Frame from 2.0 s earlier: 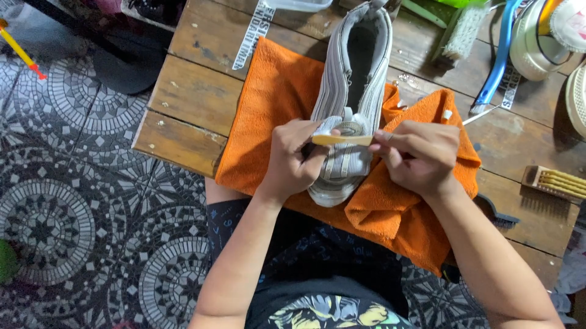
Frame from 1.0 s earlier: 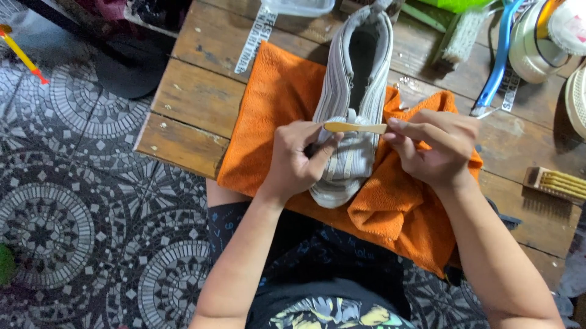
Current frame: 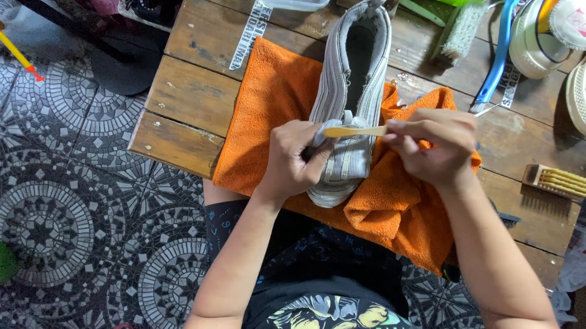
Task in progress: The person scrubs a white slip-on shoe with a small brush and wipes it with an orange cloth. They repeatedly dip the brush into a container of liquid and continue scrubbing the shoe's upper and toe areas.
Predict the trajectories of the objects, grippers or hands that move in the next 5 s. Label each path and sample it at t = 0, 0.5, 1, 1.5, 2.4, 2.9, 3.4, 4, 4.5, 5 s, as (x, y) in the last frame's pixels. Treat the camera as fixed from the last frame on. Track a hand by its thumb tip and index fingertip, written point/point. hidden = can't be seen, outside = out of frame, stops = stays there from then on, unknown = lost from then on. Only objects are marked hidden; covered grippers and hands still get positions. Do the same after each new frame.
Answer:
wooden toothbrush: (379, 131) (391, 123) (372, 133) (372, 139) (364, 151) (383, 135) (371, 146) (381, 150) (386, 152) (482, 85)
left hand: (337, 143)/(336, 146) (337, 141)/(330, 153) (336, 142)/(335, 146) (330, 151)/(327, 158) (338, 146)/(333, 154) (329, 140)/(334, 146) (319, 154)/(335, 137) (325, 138)/(340, 118) (327, 143)/(338, 122) (325, 138)/(331, 124)
right hand: (385, 132)/(387, 132) (393, 125)/(402, 126) (387, 131)/(386, 135) (383, 137)/(386, 143) (374, 143)/(388, 157) (389, 133)/(395, 138) (391, 140)/(388, 150) (384, 146)/(397, 151) (395, 144)/(404, 161) (491, 79)/(496, 90)

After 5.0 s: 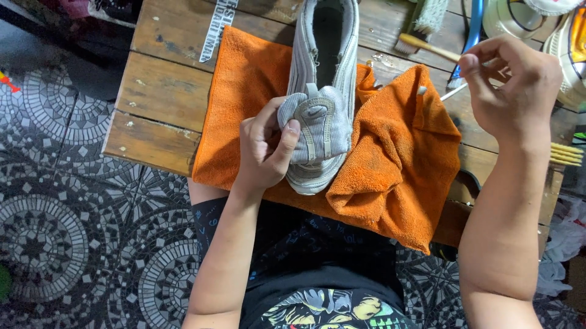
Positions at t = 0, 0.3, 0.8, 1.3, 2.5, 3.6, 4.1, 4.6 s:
wooden toothbrush: (451, 57) (437, 54) stops
orange microfiber cloth: (356, 155) (356, 155) (357, 155) (333, 169) stops
left hand: (296, 124)/(303, 109) (297, 122)/(305, 113) (301, 125)/(289, 147) (307, 128)/(290, 149) stops
right hand: (464, 52)/(470, 63) (457, 58)/(469, 40) (411, 116)/(433, 124) (321, 137)/(324, 138) (320, 122)/(316, 128) (319, 145)/(318, 156) (323, 144)/(320, 156) (322, 129)/(317, 141)

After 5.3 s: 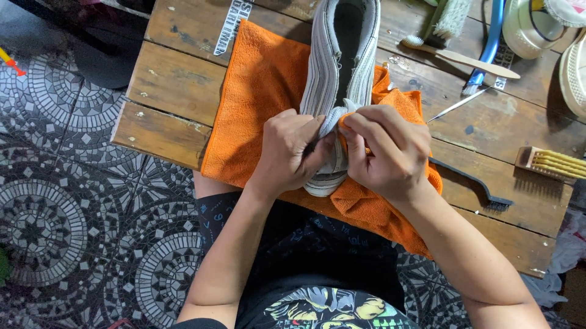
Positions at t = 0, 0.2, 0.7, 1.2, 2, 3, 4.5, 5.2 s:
wooden toothbrush: (461, 58) (461, 58) (461, 58) (461, 58) (461, 58) (461, 58) (458, 59) (381, 107)
orange microfiber cloth: (348, 166) (348, 165) (347, 165) (348, 163) (365, 163) (362, 164) (360, 155) (360, 155)
left hand: (338, 132)/(319, 144) (334, 131)/(318, 143) (332, 129)/(322, 141) (328, 131)/(325, 131) (321, 127)/(309, 142) (330, 124)/(306, 146) (329, 134)/(310, 145) (327, 132)/(312, 143)
right hand: (344, 122)/(343, 123) (334, 131)/(332, 130) (341, 114)/(337, 116) (338, 124)/(333, 129) (412, 109)/(411, 107) (353, 123)/(356, 119) (472, 70)/(478, 66) (386, 106)/(404, 107)

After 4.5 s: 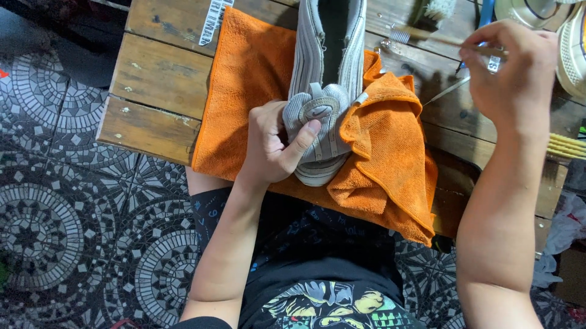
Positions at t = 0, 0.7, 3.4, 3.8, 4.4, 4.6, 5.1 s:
white striped sneaker: (325, 79) (324, 80) (313, 83) (315, 82) (317, 79) (319, 78) (321, 76)
wooden toothbrush: (449, 41) (372, 94) hidden outside outside (413, 69) (404, 97)
left hand: (319, 123)/(300, 136) (316, 121)/(302, 134) (301, 113)/(307, 96) (299, 112)/(308, 99) (292, 110)/(295, 82) (292, 109)/(295, 89) (294, 112)/(303, 104)
right hand: (463, 52)/(469, 48) (377, 92)/(395, 92) unknown

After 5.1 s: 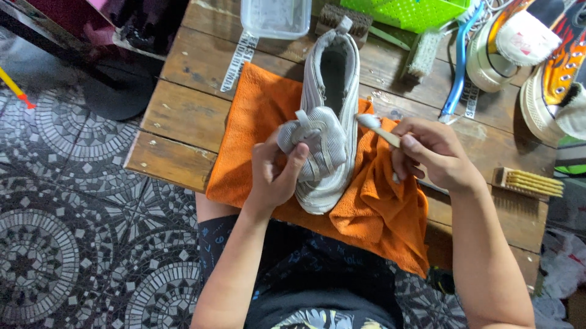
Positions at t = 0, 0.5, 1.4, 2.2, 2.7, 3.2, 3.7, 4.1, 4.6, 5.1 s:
wooden toothbrush: (396, 141) (397, 152) (358, 154) (368, 146) (369, 144) (375, 149) (370, 150) (377, 143) (364, 151) (386, 142)
left hand: (303, 150)/(310, 144) (327, 163)/(309, 178) (326, 163)/(318, 167) (328, 159)/(315, 171) (328, 164)/(327, 160) (327, 164)/(326, 165) (329, 166)/(322, 165) (326, 171)/(318, 171) (328, 168)/(319, 172) (323, 158)/(316, 169)
right hand: (405, 141)/(393, 154) (400, 147)/(397, 145) (363, 153)/(370, 153) (367, 147)/(375, 146) (372, 144)/(382, 145) (377, 143)/(383, 145) (372, 146)/(380, 145) (375, 141)/(383, 141) (369, 148)/(378, 147) (383, 141)/(393, 140)

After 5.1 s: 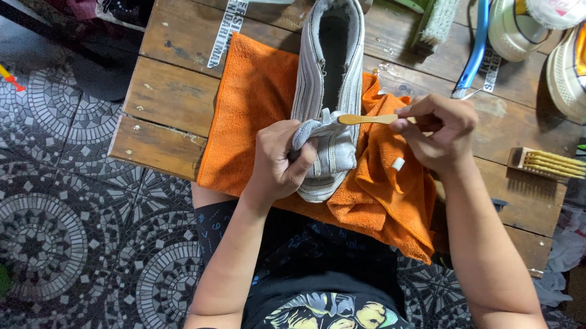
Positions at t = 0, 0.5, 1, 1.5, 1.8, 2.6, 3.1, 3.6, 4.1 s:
wooden toothbrush: (389, 119) (380, 120) (382, 120) (387, 118) (387, 113) (368, 124) (363, 134) (363, 140) (362, 143)
left hand: (317, 141)/(310, 153) (316, 137)/(307, 153) (314, 139)/(306, 154) (314, 138)/(305, 153) (315, 138)/(310, 151) (314, 149)/(321, 122) stops
right hand: (386, 118)/(396, 117) (381, 117)/(390, 116) (383, 117)/(390, 116) (392, 113)/(398, 113) (390, 112)/(395, 111) (380, 123)/(386, 125) (374, 132)/(380, 136) (374, 134)/(386, 139) (377, 129)/(384, 137)

